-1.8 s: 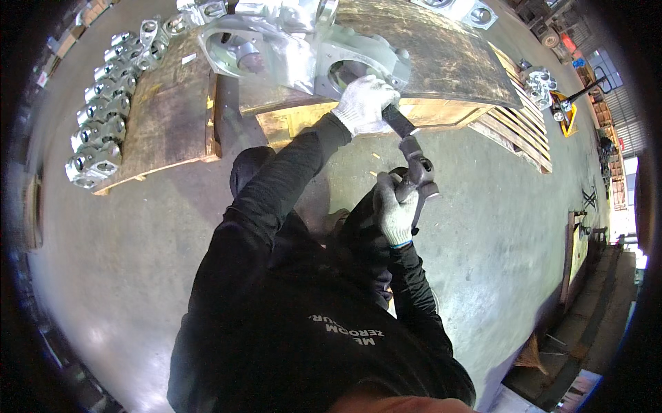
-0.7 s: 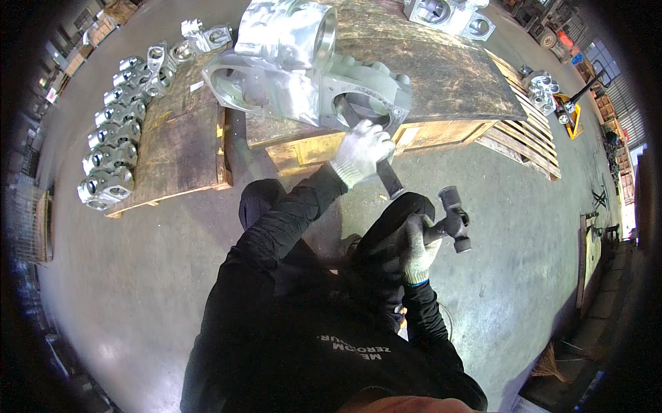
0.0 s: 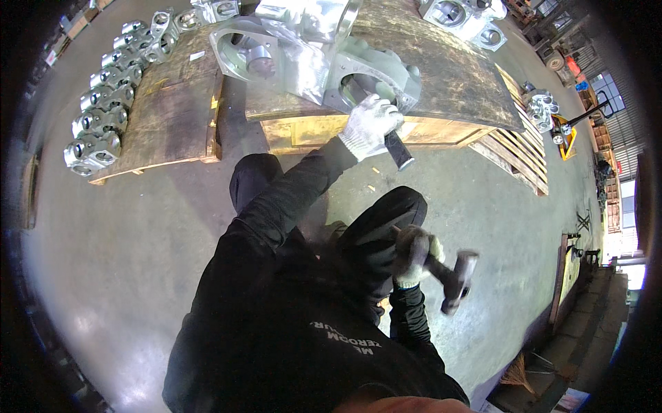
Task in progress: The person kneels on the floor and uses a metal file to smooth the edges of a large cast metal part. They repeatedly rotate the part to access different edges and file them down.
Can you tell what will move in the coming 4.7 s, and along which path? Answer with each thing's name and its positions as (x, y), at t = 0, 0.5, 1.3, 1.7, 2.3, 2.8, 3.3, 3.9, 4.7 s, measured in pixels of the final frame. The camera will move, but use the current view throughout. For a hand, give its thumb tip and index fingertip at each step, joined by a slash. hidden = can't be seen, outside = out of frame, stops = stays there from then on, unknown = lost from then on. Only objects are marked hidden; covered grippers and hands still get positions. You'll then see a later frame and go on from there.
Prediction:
large cast metal housing: (312, 54) (312, 54) (312, 54) (312, 54) (312, 54) (312, 54) (312, 54) (303, 53) (336, 57)
ball-peen hammer: (453, 279) (402, 220) (435, 285) (397, 201) (432, 229) (412, 202) (418, 201) (486, 238) (440, 230)
flat steel chisel: (385, 130) (379, 127) (374, 138) (372, 126) (377, 129) (375, 136) (353, 159) (436, 201) (411, 232)
left hand: (394, 136)/(397, 121) (387, 130)/(390, 120) (384, 138)/(385, 129) (383, 131)/(386, 122) (385, 131)/(389, 121) (384, 130)/(388, 124) (375, 188)/(378, 188) (263, 15)/outside outside
right hand: (407, 231)/(404, 240) (376, 205)/(378, 201) (402, 236)/(402, 232) (372, 209)/(373, 208) (395, 214)/(396, 220) (375, 206)/(378, 206) (371, 210)/(383, 209) (449, 233)/(452, 234) (420, 238)/(418, 239)

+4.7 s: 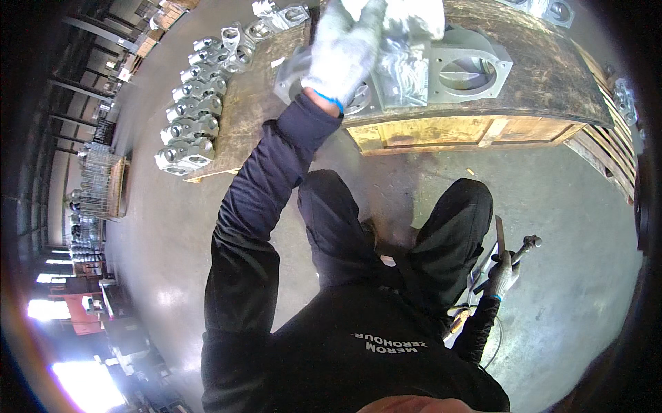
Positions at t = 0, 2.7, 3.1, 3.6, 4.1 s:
large cast metal housing: (401, 57) (346, 41) (382, 51) (399, 55) (396, 56)
flat steel chisel: (501, 243) (484, 248) hidden hidden hidden
metal hand file: hidden (486, 286) (560, 135) (443, 96) (433, 55)
right hand: (506, 252)/(505, 253) (483, 280)/(483, 284) (536, 176)/(549, 163) (438, 129)/(454, 89) (425, 96)/(442, 61)

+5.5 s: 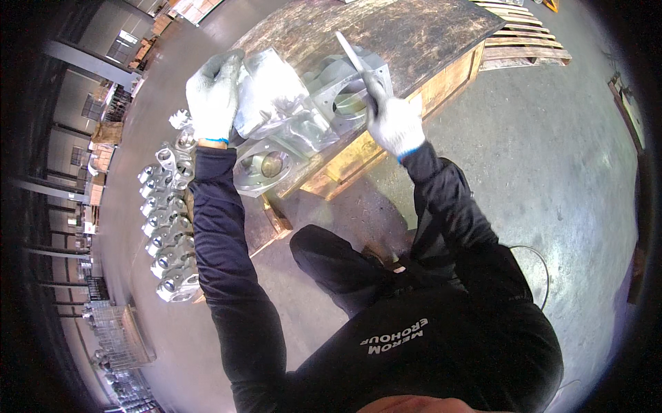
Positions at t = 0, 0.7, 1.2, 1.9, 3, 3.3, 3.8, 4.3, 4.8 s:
large cast metal housing: (290, 112) (292, 109) (291, 106) (295, 109) (289, 101) (287, 102) (287, 103) (291, 111) (282, 133)
metal hand file: (357, 62) (370, 64) (383, 77) (373, 55) (360, 48) (359, 47) (351, 43) (360, 36) (371, 49)
left hand: (234, 59)/(238, 55) (230, 63)/(234, 59) (230, 63)/(232, 58) (223, 72)/(229, 64) (229, 71)/(233, 66) (231, 66)/(237, 63) (234, 71)/(238, 64) (250, 79)/(245, 71) (310, 157)/(308, 135)
right hand: (375, 108)/(372, 79) (384, 107)/(383, 76) (396, 112)/(393, 78) (403, 73)/(392, 60) (401, 68)/(384, 54) (394, 61)/(378, 50) (388, 67)/(371, 54) (390, 46)/(379, 41) (391, 54)/(393, 49)

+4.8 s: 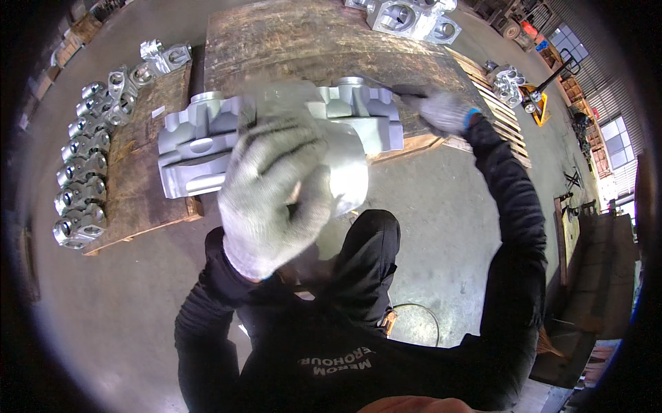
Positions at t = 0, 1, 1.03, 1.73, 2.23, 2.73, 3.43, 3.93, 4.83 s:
large cast metal housing: (290, 129) (274, 164) (274, 161) (291, 156) (294, 164) (294, 113) (279, 106) (280, 105) (275, 101)
metal hand file: (385, 87) (375, 99) (374, 98) (334, 100) (315, 100) (350, 98) (316, 106) (312, 102) (310, 90)
left hand: (307, 171)/(319, 147) (335, 234)/(345, 214) (335, 236)/(344, 215) (334, 257)/(347, 241) (324, 250)/(338, 234) (276, 58)/(274, 46) (250, 16)/(258, 16) (261, 15)/(267, 14) (250, 16)/(255, 15)
right hand: (402, 102)/(402, 97) (396, 139)/(392, 117) (395, 138)/(389, 113) (366, 127)/(352, 115) (346, 125)/(327, 109) (363, 122)/(352, 112) (319, 141)/(308, 126) (311, 134)/(305, 112) (306, 137)/(294, 127)

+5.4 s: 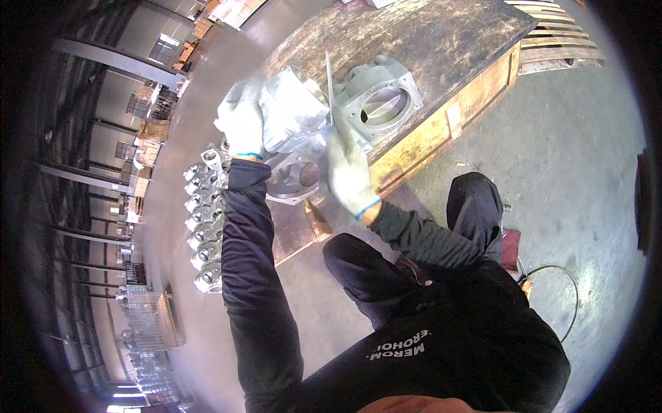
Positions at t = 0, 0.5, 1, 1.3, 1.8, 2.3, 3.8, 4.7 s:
metal hand file: (331, 95) (335, 119) (338, 106) (331, 98) (338, 108) (339, 117) (338, 112) (327, 93)
right hand: (336, 145)/(343, 114) (338, 142)/(322, 150) (351, 126)/(334, 119) (347, 125)/(329, 136) (358, 123)/(345, 126) (351, 125)/(337, 129) (351, 120)/(338, 126) (349, 110)/(339, 116)

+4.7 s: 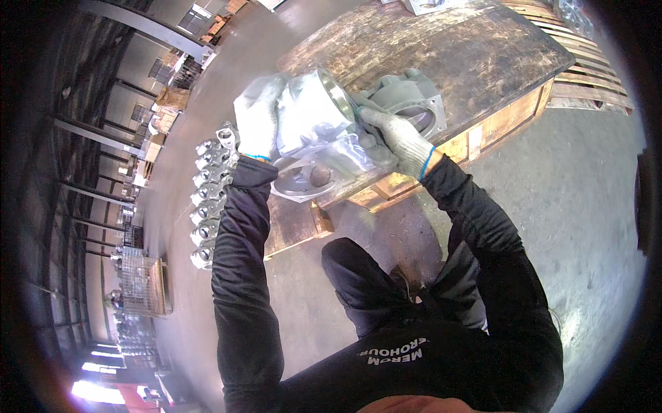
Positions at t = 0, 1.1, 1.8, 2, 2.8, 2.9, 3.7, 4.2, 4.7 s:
metal hand file: (352, 101) (333, 70) (326, 77) (301, 68) (332, 83) (344, 93) (325, 80) (343, 108) (353, 99)
left hand: (277, 87)/(285, 80) (283, 86)/(288, 79) (287, 79)/(291, 77) (286, 79)/(291, 76) (293, 73)/(291, 71) (293, 73)/(292, 72) (314, 78)/(298, 64) (325, 72)/(310, 66) (347, 66)/(325, 67)
right hand: (371, 123)/(360, 127) (369, 89)/(351, 81) (379, 101)/(354, 80) (375, 100)/(347, 76) (376, 143)/(360, 110) (373, 149)/(365, 113) (346, 152)/(351, 116) (346, 160)/(353, 124) (348, 157)/(358, 128)

